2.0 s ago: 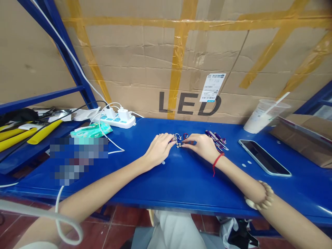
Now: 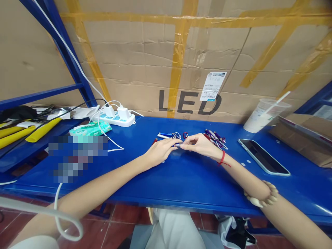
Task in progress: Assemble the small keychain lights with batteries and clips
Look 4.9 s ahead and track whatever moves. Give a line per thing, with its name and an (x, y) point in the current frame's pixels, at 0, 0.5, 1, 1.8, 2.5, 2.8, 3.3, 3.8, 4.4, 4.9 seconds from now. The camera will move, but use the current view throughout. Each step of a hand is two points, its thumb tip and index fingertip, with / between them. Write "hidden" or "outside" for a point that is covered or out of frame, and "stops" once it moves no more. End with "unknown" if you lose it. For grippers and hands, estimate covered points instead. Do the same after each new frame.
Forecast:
blue keychain light barrel: (176, 145) (175, 144) (175, 149) (175, 148) (174, 145) (163, 133) (156, 130) (154, 128) (156, 129) (161, 132)
left hand: (177, 147)/(182, 143) (178, 144)/(182, 143) (176, 151)/(176, 152) (174, 150)/(173, 153) (177, 146)/(180, 143) (167, 132)/(167, 129) (161, 127)/(159, 125) (158, 124)/(160, 122) (160, 125)/(163, 123) (166, 130)/(169, 128)
right hand: (179, 147)/(183, 149) (182, 144)/(181, 143) (179, 149)/(182, 150) (176, 149)/(180, 154) (178, 143)/(183, 149) (190, 135)/(192, 138) (187, 142)/(189, 143) (187, 143)/(191, 146) (188, 139)/(187, 139) (177, 141)/(175, 137)

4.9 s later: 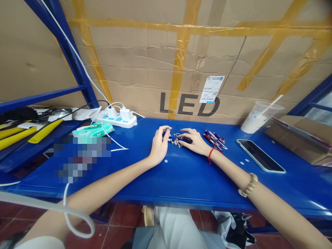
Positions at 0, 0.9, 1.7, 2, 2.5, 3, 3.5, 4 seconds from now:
blue keychain light barrel: (164, 133) (170, 137) (174, 140) (175, 144) (175, 146) (175, 143) (176, 146) (175, 146)
left hand: (169, 131)/(171, 129) (176, 135)/(178, 134) (179, 140)/(181, 138) (180, 145)/(182, 143) (180, 147)/(180, 149) (181, 143)/(183, 141) (182, 147)/(181, 148) (181, 147)/(178, 149)
right hand: (179, 141)/(176, 137) (184, 133)/(183, 127) (183, 139)/(182, 139) (182, 144)/(184, 145) (181, 147)/(184, 150) (185, 142)/(183, 140) (186, 144)/(184, 147) (182, 145)/(183, 146)

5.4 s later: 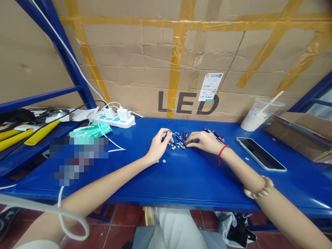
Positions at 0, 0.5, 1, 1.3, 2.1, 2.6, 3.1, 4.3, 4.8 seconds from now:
blue keychain light barrel: (165, 136) (173, 142) (177, 147) (176, 147) (168, 138) (173, 141) (175, 145) (174, 146) (175, 151)
left hand: (172, 132)/(172, 134) (180, 144)/(181, 141) (181, 149)/(183, 146) (178, 148)/(181, 147) (174, 137)/(177, 135) (178, 142)/(181, 141) (178, 147)/(182, 146) (180, 146)/(182, 150) (182, 153)/(182, 159)
right hand: (186, 145)/(185, 144) (182, 141)/(182, 142) (181, 148)/(184, 149) (178, 150)/(184, 153) (187, 138)/(187, 137) (181, 142)/(178, 139) (181, 145)/(182, 146) (188, 143)/(181, 147) (186, 147)/(182, 149)

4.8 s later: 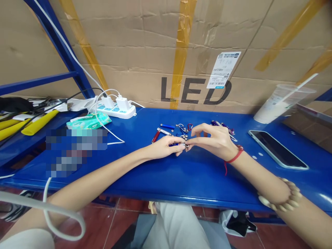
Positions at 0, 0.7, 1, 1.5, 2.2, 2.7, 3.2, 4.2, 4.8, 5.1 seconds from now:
blue keychain light barrel: (178, 144) (177, 143) (176, 141) (176, 139) (176, 139) (175, 138) (176, 141) (175, 137) (177, 143) (176, 143)
left hand: (186, 147)/(186, 152) (183, 144)/(184, 151) (182, 142)/(186, 143) (184, 140)/(187, 137) (185, 140)/(186, 142) (184, 137)/(186, 131) (184, 142)/(184, 143) (182, 137)/(183, 135) (186, 143)/(184, 146) (185, 144)/(180, 145)
right hand: (191, 140)/(187, 142) (184, 142)/(184, 141) (182, 140)/(184, 139) (184, 138)/(183, 136) (185, 138)/(182, 135) (185, 138)/(185, 135) (183, 141)/(187, 143) (185, 135)/(186, 138) (187, 142)/(187, 143) (183, 143)/(186, 144)

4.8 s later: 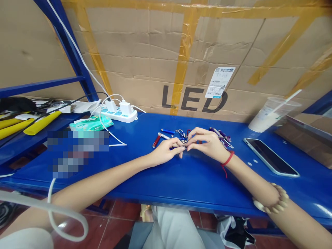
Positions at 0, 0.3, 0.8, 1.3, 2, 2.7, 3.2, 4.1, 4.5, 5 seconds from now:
blue keychain light barrel: (177, 147) (177, 148) (175, 146) (175, 145) (174, 141) (178, 145) (176, 145) (178, 146) (176, 144) (165, 130)
left hand: (186, 148)/(184, 151) (185, 149)/(180, 150) (184, 147)/(180, 147) (183, 146)/(183, 145) (183, 140)/(184, 140) (184, 146)/(187, 146) (181, 146)/(184, 144) (183, 146)/(182, 147) (181, 146)/(181, 146) (172, 128)/(170, 127)
right hand: (187, 147)/(187, 148) (183, 147)/(186, 149) (183, 144)/(186, 149) (182, 143)/(186, 149) (187, 141)/(186, 139) (186, 143)/(188, 143) (184, 143)/(187, 149) (185, 142)/(186, 144) (182, 143)/(186, 146) (194, 135)/(195, 137)

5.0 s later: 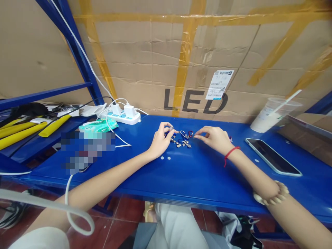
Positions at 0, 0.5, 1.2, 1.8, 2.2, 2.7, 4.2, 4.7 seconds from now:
blue keychain light barrel: (168, 131) (165, 130) (162, 128) (161, 126) (164, 128) (165, 130) (170, 132) (176, 136)
left hand: (174, 129)/(172, 128) (171, 128)/(168, 126) (169, 125)/(167, 125) (168, 123)/(169, 123) (173, 128)/(168, 126) (174, 128)/(171, 127) (177, 130)/(179, 129) (181, 135)/(185, 135)
right hand: (195, 135)/(196, 137) (189, 137)/(187, 134) (188, 140)/(185, 138) (191, 135)/(188, 134) (188, 141)/(185, 140) (189, 137)/(185, 135) (190, 132)/(191, 134) (185, 134)/(184, 134)

